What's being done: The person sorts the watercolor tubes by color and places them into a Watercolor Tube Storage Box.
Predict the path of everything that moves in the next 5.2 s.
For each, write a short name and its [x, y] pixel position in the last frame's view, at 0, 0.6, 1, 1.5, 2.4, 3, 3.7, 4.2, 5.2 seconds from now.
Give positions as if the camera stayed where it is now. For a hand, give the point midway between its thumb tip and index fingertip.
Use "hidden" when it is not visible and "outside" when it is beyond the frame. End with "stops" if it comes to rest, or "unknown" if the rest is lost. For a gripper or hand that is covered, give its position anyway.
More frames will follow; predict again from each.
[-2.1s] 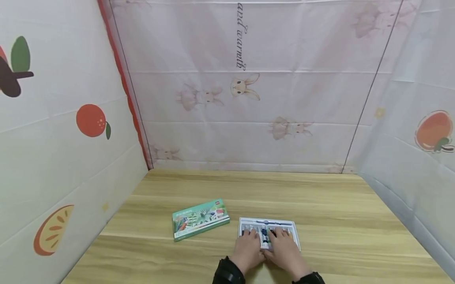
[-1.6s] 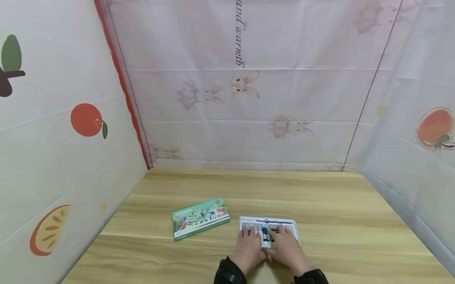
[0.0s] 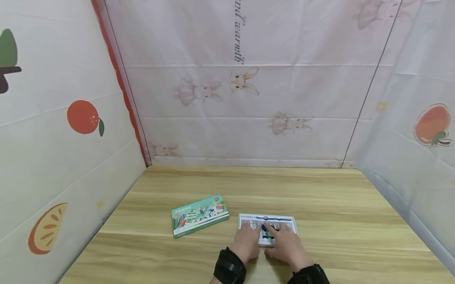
green illustrated watercolor box sleeve: [200, 216] [200, 216] [199, 214] [210, 224] [233, 230] [234, 231] [239, 230] [245, 226] [244, 226]
white tray of watercolor tubes: [268, 230] [268, 230] [275, 238] [285, 239] [285, 232] [287, 233] [292, 233] [296, 229] [284, 228]
left hand: [255, 237] [255, 237] [226, 220] [195, 227] [216, 232] [217, 234] [213, 234] [219, 230] [219, 231]
right hand: [261, 237] [260, 237] [268, 244] [291, 241] [290, 233] [290, 233] [315, 228] [319, 227] [306, 226]

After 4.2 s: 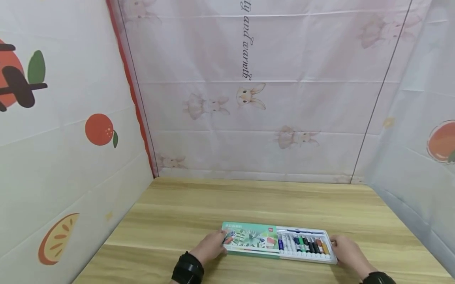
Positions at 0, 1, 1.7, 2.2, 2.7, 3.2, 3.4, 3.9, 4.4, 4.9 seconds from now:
white tray of watercolor tubes: [304, 245] [291, 243] [286, 243] [284, 242] stops
right hand: [327, 243] [314, 242] [307, 241] [300, 241] [295, 240] [293, 240] [292, 239] [289, 240] [286, 239] [282, 238]

